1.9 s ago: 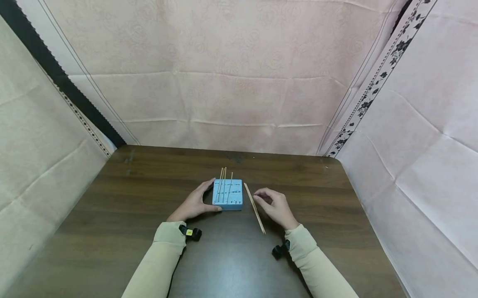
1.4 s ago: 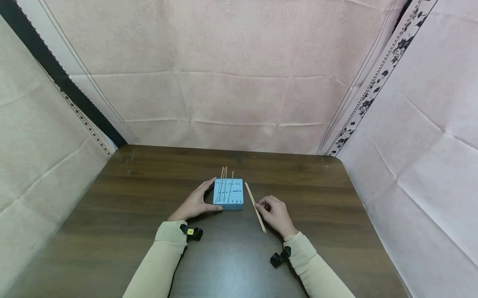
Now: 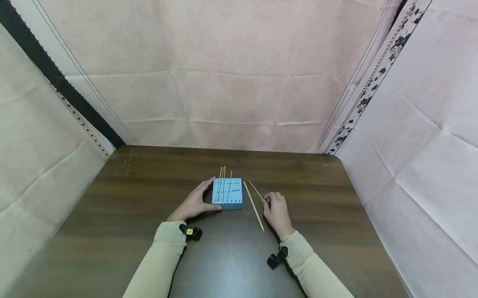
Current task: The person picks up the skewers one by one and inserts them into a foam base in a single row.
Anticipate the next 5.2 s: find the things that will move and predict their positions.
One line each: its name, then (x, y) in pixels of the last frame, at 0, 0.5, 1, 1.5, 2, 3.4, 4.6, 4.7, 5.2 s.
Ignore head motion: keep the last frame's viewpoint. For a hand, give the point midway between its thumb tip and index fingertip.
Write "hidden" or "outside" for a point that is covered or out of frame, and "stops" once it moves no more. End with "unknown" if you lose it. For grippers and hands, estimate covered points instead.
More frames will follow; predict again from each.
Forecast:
thin wooden skewer: (263, 199) (263, 197) (267, 195) (270, 192) (268, 186) (240, 175) (234, 184) stops
right hand: (262, 200) (263, 199) (269, 197) (271, 193) (268, 189) (235, 181) (230, 189) stops

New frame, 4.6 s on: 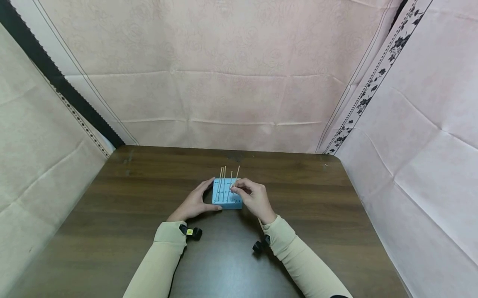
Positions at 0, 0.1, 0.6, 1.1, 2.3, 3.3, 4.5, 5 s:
thin wooden skewer: (256, 212) (256, 212) (256, 212) (256, 212) (256, 212) (255, 205) (270, 193) (270, 192)
right hand: (230, 189) (230, 190) (229, 192) (230, 192) (240, 190) (254, 204) (266, 193) (268, 194)

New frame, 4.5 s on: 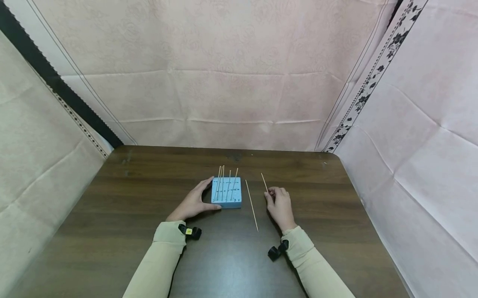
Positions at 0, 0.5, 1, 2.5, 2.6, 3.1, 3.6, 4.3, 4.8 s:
thin wooden skewer: (268, 192) (268, 191) (269, 191) (259, 180) (258, 178) (249, 177) (244, 177) (242, 181) (238, 187)
right hand: (266, 192) (267, 193) (270, 192) (256, 183) (256, 181) (247, 179) (241, 180) (238, 186) (235, 190)

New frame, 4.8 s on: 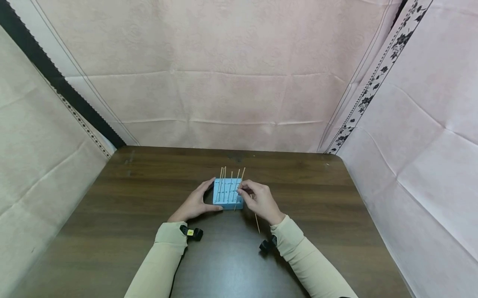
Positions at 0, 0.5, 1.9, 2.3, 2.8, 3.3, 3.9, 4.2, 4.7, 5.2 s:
thin wooden skewer: (257, 220) (257, 220) (257, 220) (257, 220) (257, 220) (257, 220) (257, 220) (253, 207) (261, 199) (265, 198)
right hand: (236, 191) (240, 186) (236, 192) (236, 192) (240, 192) (252, 195) (255, 201) (253, 204) (260, 200) (264, 198)

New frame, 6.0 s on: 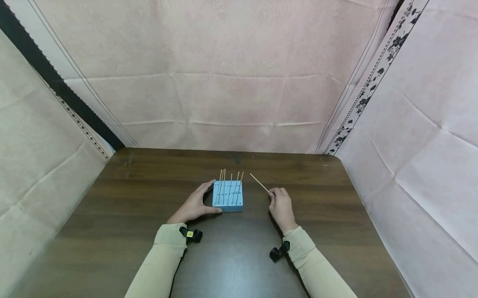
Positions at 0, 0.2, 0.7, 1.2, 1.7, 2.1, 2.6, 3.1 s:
thin wooden skewer: (268, 191) (268, 188) (267, 181) (256, 178) (256, 176) (249, 180) (246, 183) (247, 186)
right hand: (268, 193) (269, 190) (264, 184) (251, 183) (249, 183) (245, 187) (241, 190) (241, 194)

